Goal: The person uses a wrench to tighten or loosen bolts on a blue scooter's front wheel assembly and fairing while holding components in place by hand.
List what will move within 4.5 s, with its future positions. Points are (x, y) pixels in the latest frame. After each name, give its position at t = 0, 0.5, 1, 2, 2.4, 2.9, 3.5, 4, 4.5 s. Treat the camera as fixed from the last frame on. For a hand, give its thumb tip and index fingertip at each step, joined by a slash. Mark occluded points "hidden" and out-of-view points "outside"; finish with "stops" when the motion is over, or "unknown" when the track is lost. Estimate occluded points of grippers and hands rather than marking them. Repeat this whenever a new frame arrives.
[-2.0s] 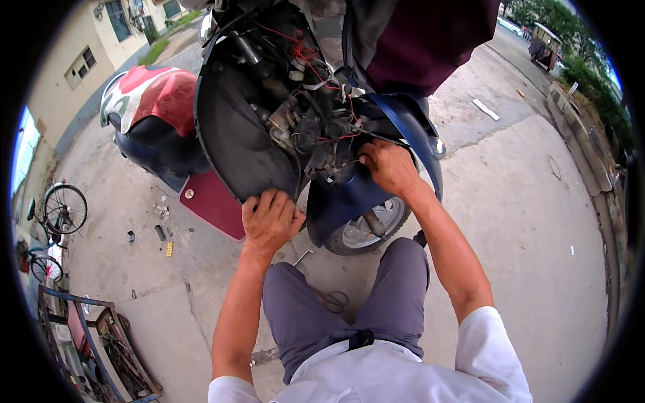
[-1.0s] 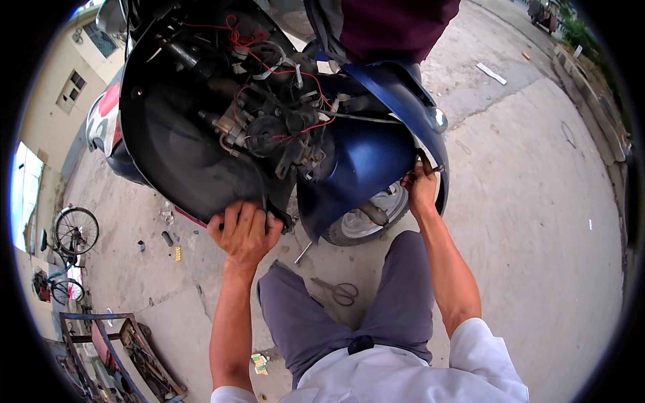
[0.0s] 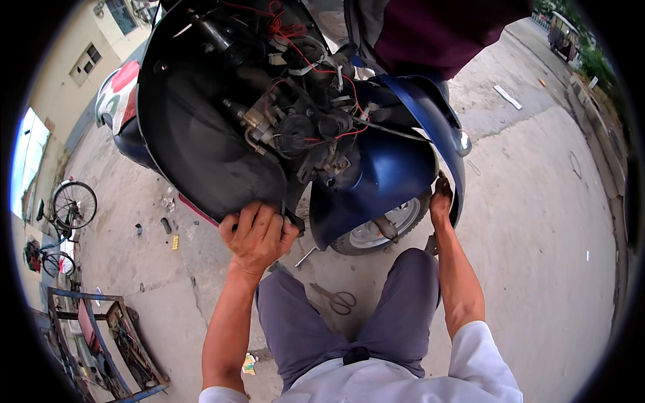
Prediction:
blue scooter front fender with wheel: (377, 179) (385, 185) (386, 191) (382, 189) (382, 198) (378, 200) (370, 207) (364, 208) (386, 203)
left hand: (283, 217)/(275, 221) (284, 218)/(276, 223) (282, 221)/(275, 223) (277, 221)/(270, 225) (272, 224)/(264, 229) (267, 225)/(258, 230) (261, 219)/(247, 227) (277, 227)/(255, 230) (367, 199)/(329, 164)
right hand: (438, 179)/(437, 172) (432, 183)/(426, 183) (440, 207)/(435, 207) (436, 204)/(436, 200) (435, 213)/(435, 207) (426, 225)/(426, 224) (421, 235)/(422, 229) (417, 232)/(420, 226) (425, 226)/(424, 220)

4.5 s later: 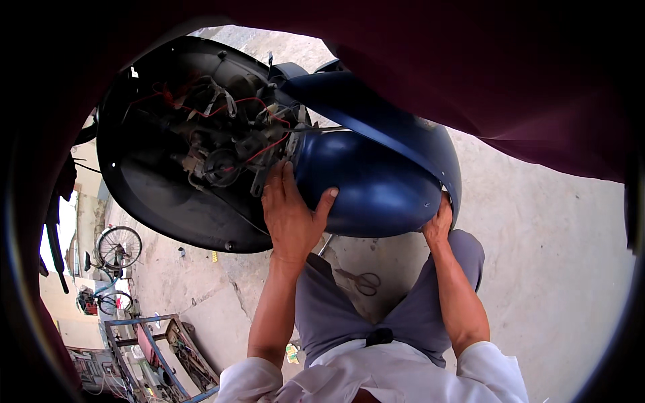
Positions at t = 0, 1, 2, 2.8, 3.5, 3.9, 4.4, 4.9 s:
small metal open-end wrench: hidden hidden (453, 238) (342, 154) hidden hidden hidden hidden
blue scooter front fender with wheel: (365, 185) (372, 180) (362, 189) (354, 183) (351, 195) (354, 192) (352, 192) (357, 190)
left hand: (333, 189)/(288, 166) (329, 179)/(296, 156) (320, 171)/(295, 154) (316, 170)/(303, 157) (314, 176)/(307, 165) (316, 176)/(309, 165) (313, 178)/(306, 166) (320, 168)/(306, 155)
right hand: (430, 196)/(431, 190) (430, 188)/(431, 186) (450, 247)/(445, 244) (349, 167)/(361, 155) (334, 131)/(324, 127) (334, 119)/(319, 114) (327, 118)/(308, 116) (326, 119)/(318, 116)

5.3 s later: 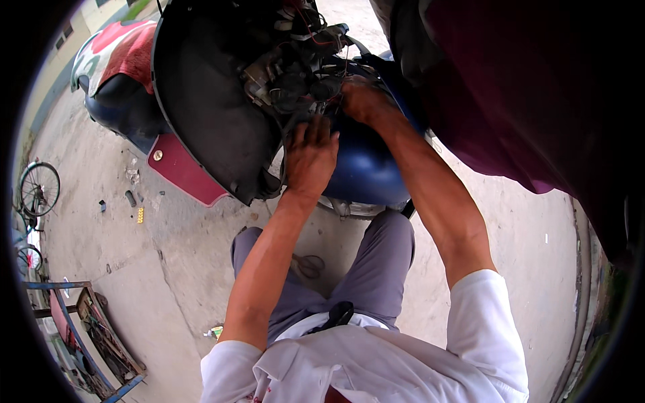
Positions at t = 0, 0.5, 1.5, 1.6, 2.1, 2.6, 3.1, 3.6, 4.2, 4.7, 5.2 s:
small metal open-end wrench: hidden hidden (392, 119) (400, 121) (392, 113) (401, 122) (398, 137) (399, 152) (397, 140) (392, 139) (369, 133)
blue scooter front fender with wheel: (365, 167) (357, 168) (357, 157) (363, 158) (348, 153) (349, 150) (347, 157) (342, 160) (352, 153) (349, 153) (347, 155)
left hand: (335, 135)/(326, 121) (325, 140)/(317, 128) (333, 236)/(338, 220) (334, 235)/(335, 216) (351, 213)/(345, 196) (344, 203)/(347, 198) (338, 209)/(338, 196) (337, 209)/(336, 197) (348, 206)/(344, 197) (344, 209)/(336, 194) (334, 214)/(325, 197)
right hand: (344, 98)/(334, 93) (342, 110)/(337, 101) (388, 120)/(385, 114) (392, 120)/(389, 114) (388, 114)/(383, 109) (395, 123)/(386, 112) (392, 138)/(382, 122) (402, 153)/(394, 131) (398, 141)/(393, 122) (394, 138)/(387, 118) (372, 126)/(361, 112)

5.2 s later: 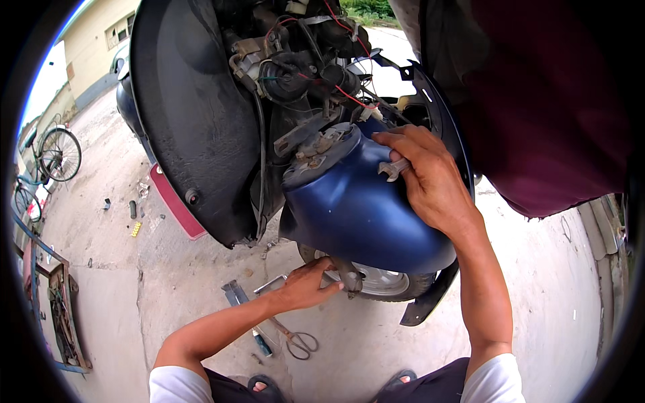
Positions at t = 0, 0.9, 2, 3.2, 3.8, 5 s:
small metal open-end wrench: (395, 168) (355, 131) (401, 164) (416, 161) stops
left hand: (340, 286)/(333, 265) (345, 280)/(333, 263) (324, 255)/(319, 246) (311, 243)/(320, 245) (307, 240)/(317, 240) (319, 247)/(325, 253)
right hand: (399, 159)/(385, 139) (367, 140)/(341, 135) (413, 165)/(391, 147) (418, 165)/(404, 146) (416, 161)/(404, 144) (416, 159)/(403, 142)

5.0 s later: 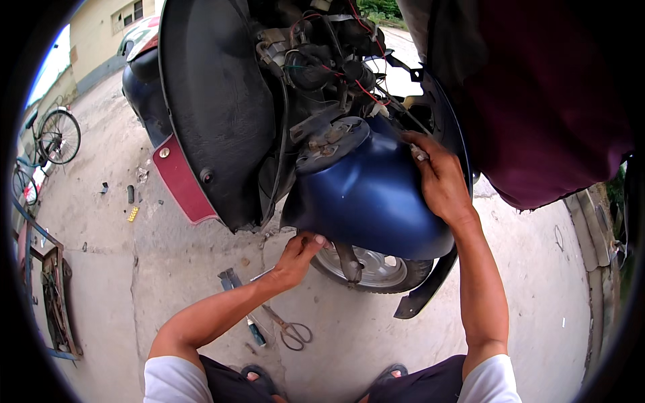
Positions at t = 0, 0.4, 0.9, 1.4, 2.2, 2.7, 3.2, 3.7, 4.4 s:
small metal open-end wrench: (418, 153) (420, 156) (425, 157) (428, 159) (421, 157) (419, 155) (412, 151) (437, 163) (466, 183)
blue scooter front fender with wheel: (369, 196) (367, 195) (372, 185) (386, 192) (391, 187) (382, 181) (391, 186) (387, 184) (394, 187)
left hand: (319, 236)/(324, 244) (347, 265)/(329, 267) (383, 265)/(369, 251) (363, 222)/(344, 201) (380, 194)/(351, 171) (377, 245)/(354, 228) (380, 204)/(350, 180) (386, 260)/(371, 239) (383, 247)/(386, 236)
right hand: (417, 155)/(406, 138) (418, 157)/(405, 141) (418, 156)/(404, 140) (417, 154)/(405, 142) (413, 154)/(399, 139) (409, 149)/(398, 138) (408, 146)/(398, 136) (425, 155)/(417, 145) (456, 176)/(446, 175)

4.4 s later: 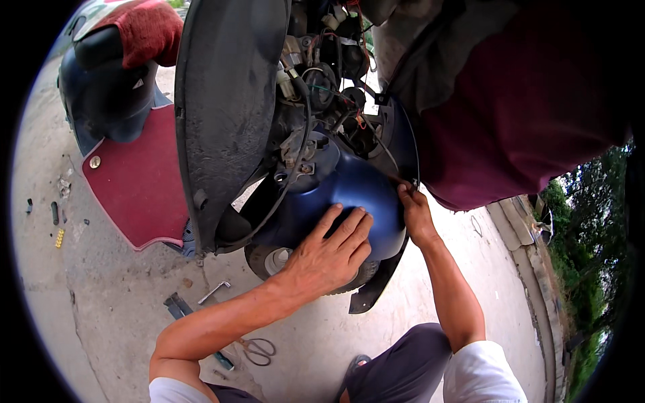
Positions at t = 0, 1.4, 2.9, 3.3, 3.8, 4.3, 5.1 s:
small metal open-end wrench: (408, 191) (406, 206) (411, 218) (416, 221) (413, 222) (409, 225) (396, 234)
blue scooter front fender with wheel: (349, 197) (346, 202) (339, 201) (340, 203) (337, 203) stops
left hand: (353, 254)/(355, 244) (352, 257)/(360, 244) (358, 254)/(368, 235) (362, 254)/(372, 234) (362, 257)/(371, 236) (357, 256)/(372, 237) (349, 255)/(362, 238)
right hand: (400, 186)/(389, 184) (399, 193)/(394, 179) (402, 201)/(399, 177) (402, 200)/(397, 178) (402, 203)/(400, 176) (401, 204)/(398, 178) (392, 210)/(392, 183)

